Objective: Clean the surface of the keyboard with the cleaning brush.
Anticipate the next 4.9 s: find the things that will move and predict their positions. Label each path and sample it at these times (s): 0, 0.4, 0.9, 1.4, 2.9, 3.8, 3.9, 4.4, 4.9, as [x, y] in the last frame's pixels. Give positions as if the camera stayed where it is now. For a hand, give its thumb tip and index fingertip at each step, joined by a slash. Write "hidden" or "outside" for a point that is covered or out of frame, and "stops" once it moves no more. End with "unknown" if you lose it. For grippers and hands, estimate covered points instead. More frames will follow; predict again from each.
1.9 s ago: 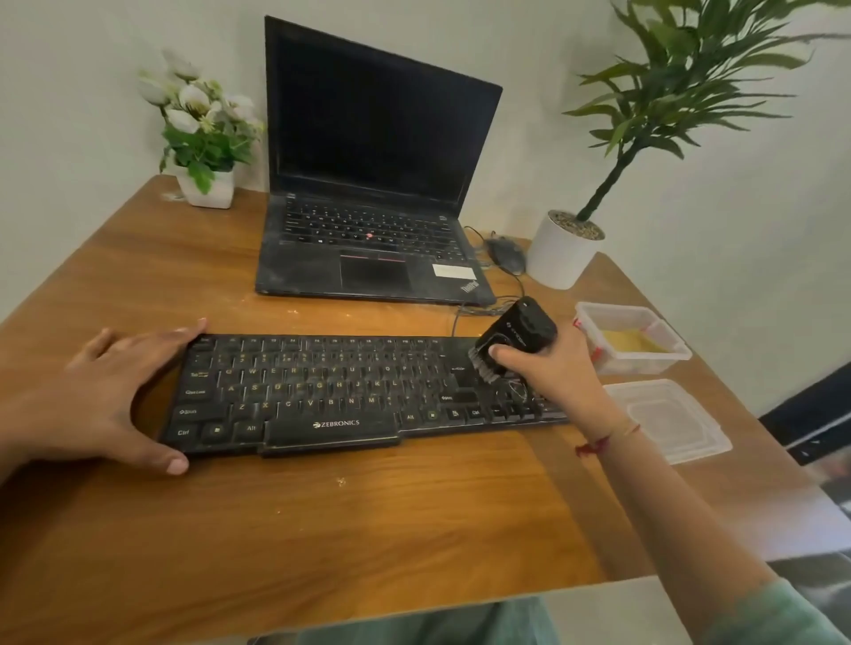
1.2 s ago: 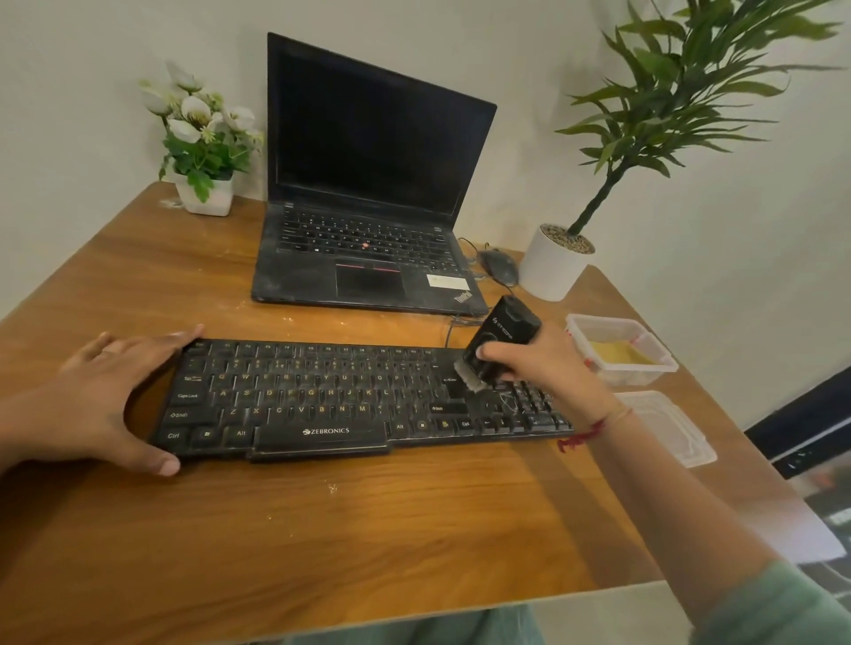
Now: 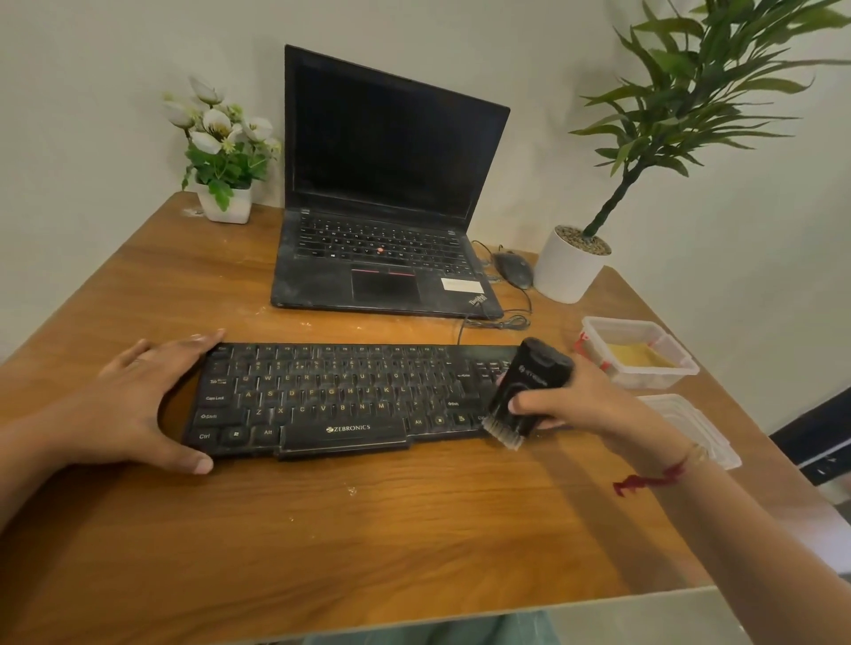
black cleaning brush: [528, 390] [515, 373] [550, 356] [530, 358] [506, 325] [551, 346] [539, 350] [543, 360] [522, 375]
right hand: [507, 408]/[508, 378] [498, 394]/[501, 368] [528, 368]/[543, 350] [515, 376]/[522, 356] [484, 339]/[506, 330] [528, 362]/[541, 346] [514, 366]/[532, 352] [517, 376]/[535, 360] [498, 392]/[510, 380]

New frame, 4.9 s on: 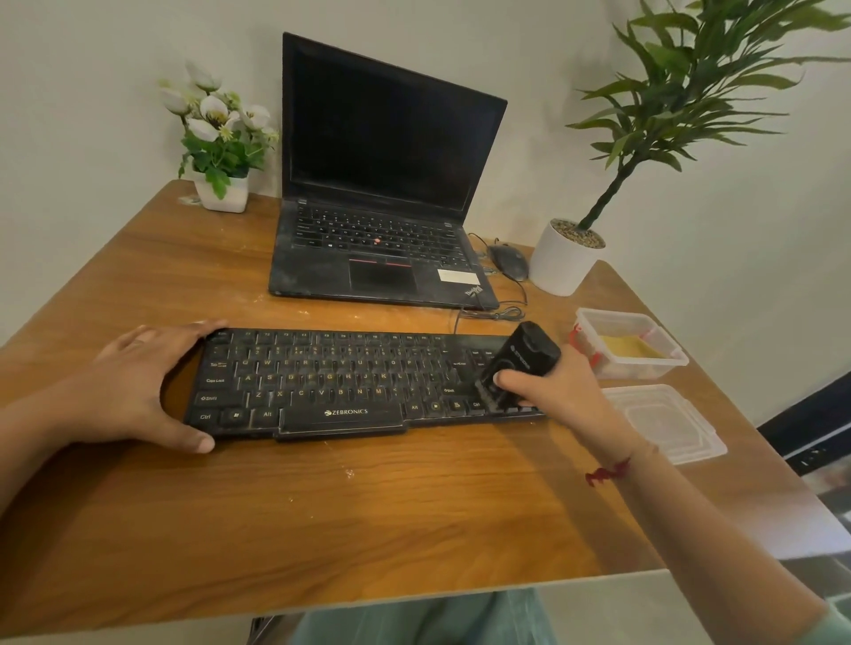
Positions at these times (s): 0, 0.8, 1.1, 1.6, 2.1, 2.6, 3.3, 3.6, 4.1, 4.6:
black cleaning brush: [517, 363] [518, 394] [553, 374] [585, 304] [551, 309] [541, 317] [557, 318] [566, 316] [550, 330] [567, 322]
right hand: [493, 380]/[506, 368] [488, 411]/[506, 413] [529, 383]/[553, 397] [564, 302]/[581, 302] [532, 323]/[549, 317] [522, 334]/[532, 312] [542, 332]/[554, 322] [544, 329]/[559, 320] [532, 350]/[545, 340] [546, 334]/[563, 328]

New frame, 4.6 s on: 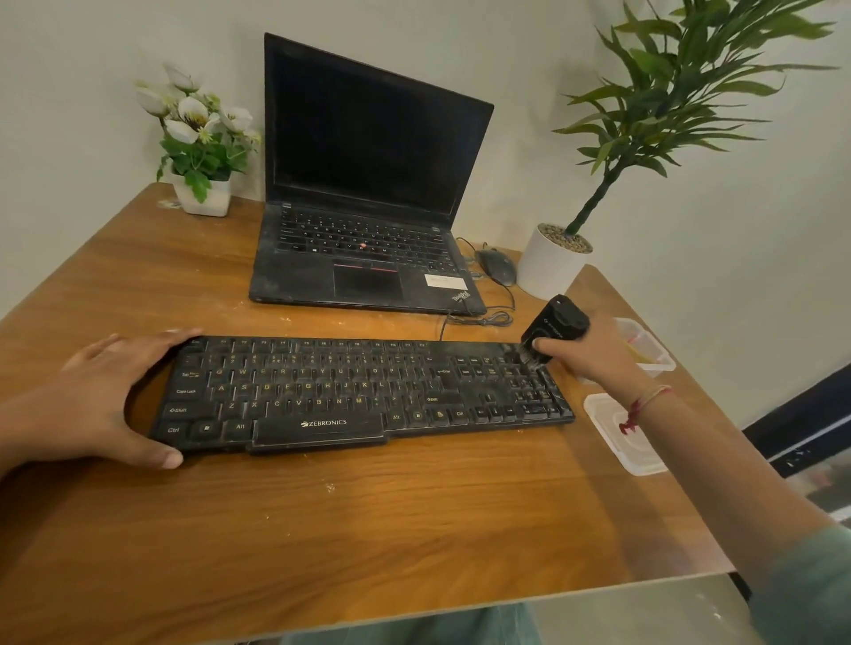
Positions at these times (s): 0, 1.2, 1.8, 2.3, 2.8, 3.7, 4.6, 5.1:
black cleaning brush: [553, 328] [561, 340] [560, 333] [583, 359] [552, 358] [552, 333] [575, 342] [569, 346]
right hand: [533, 341]/[549, 334] [545, 357]/[563, 355] [541, 345]/[556, 333] [565, 372]/[569, 353] [535, 376]/[544, 357] [535, 350]/[549, 340] [551, 356]/[567, 341] [548, 364]/[560, 353]

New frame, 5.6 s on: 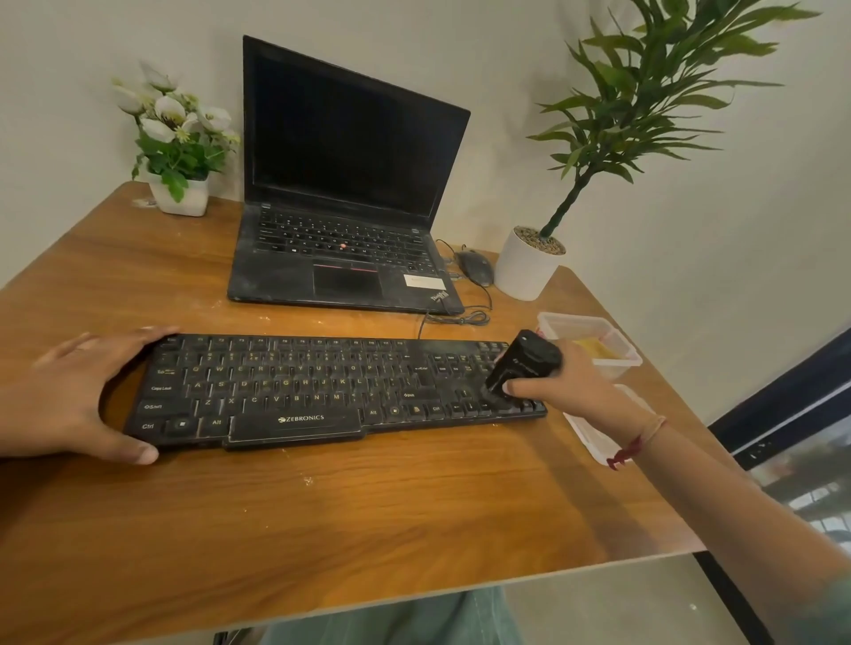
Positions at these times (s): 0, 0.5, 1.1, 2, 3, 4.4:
black cleaning brush: [523, 366] [531, 353] [519, 370] [554, 377] [296, 297] [191, 286]
left hand: [140, 462]/[169, 336] [141, 461]/[178, 325] [144, 461]/[181, 330] [147, 456]/[181, 327] [153, 457]/[145, 289] [158, 456]/[123, 276]
right hand: [504, 391]/[512, 366] [510, 374]/[526, 366] [499, 388]/[519, 381] [530, 391]/[547, 384] [277, 325]/[268, 286] [199, 312]/[186, 284]

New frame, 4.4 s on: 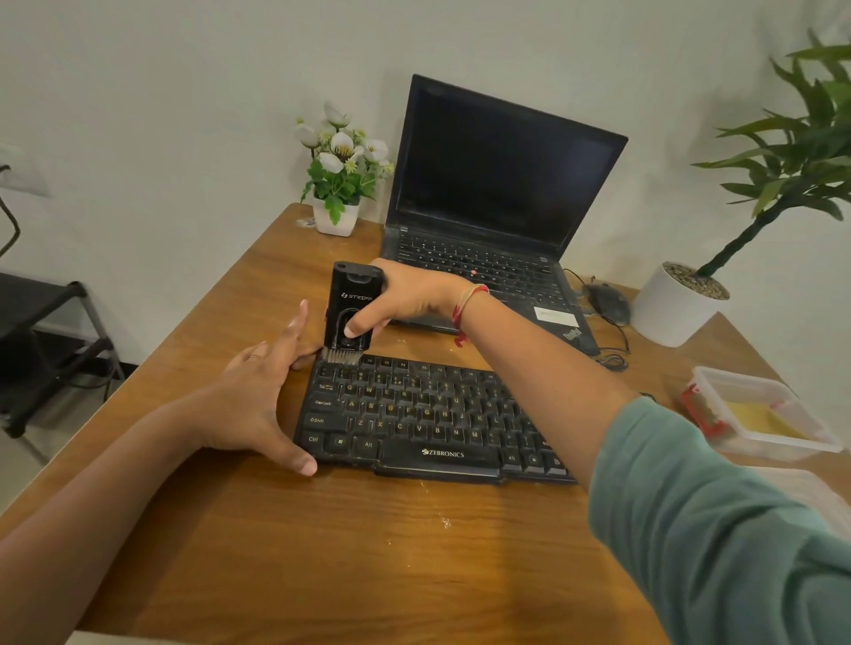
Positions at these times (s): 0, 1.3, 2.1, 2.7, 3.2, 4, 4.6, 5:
black cleaning brush: [352, 310] [669, 375] [383, 318] [408, 347] [610, 370] [466, 340] [367, 352] [524, 376]
right hand: [357, 335]/[348, 307] [663, 407]/[662, 384] [379, 347]/[378, 321] [403, 374]/[403, 350] [604, 394]/[594, 370] [461, 370]/[448, 340] [362, 383]/[375, 362] [519, 400]/[514, 378]

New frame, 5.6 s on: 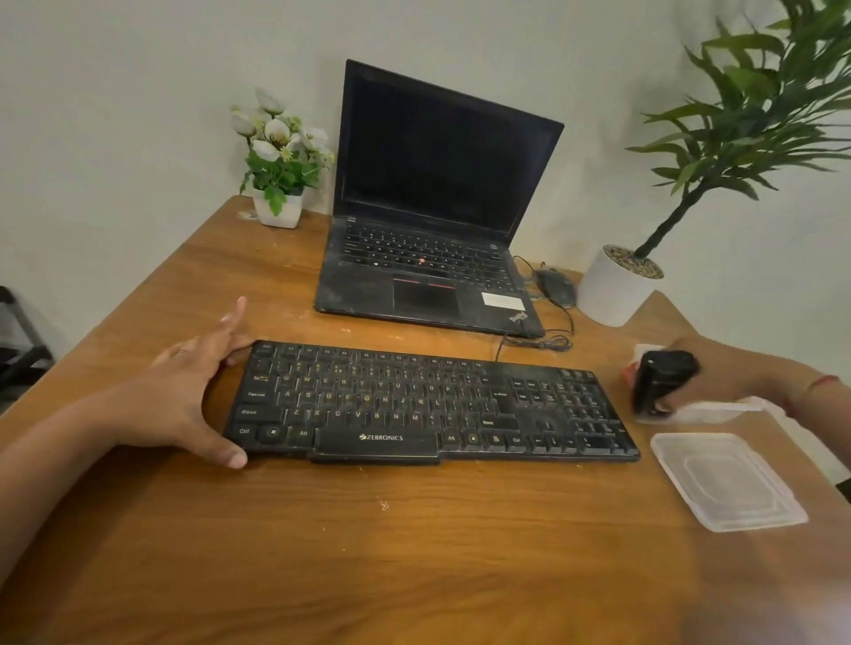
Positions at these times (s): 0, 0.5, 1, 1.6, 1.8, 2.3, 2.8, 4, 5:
black cleaning brush: [661, 383] [643, 248] [559, 337] [258, 343] [273, 346] [470, 371] [641, 385] [332, 375] [648, 393]
left hand: [245, 466]/[240, 294] [247, 465]/[243, 294] [245, 467]/[241, 296] [247, 459]/[258, 317] [250, 458]/[256, 311] [246, 466]/[247, 297] stops
right hand: [667, 422]/[660, 398] [619, 281]/[605, 238] [539, 361]/[534, 331] [246, 369]/[253, 345] [265, 378]/[274, 355] [462, 397]/[449, 374] [633, 415]/[620, 390] [326, 410]/[334, 382] [648, 421]/[640, 400]

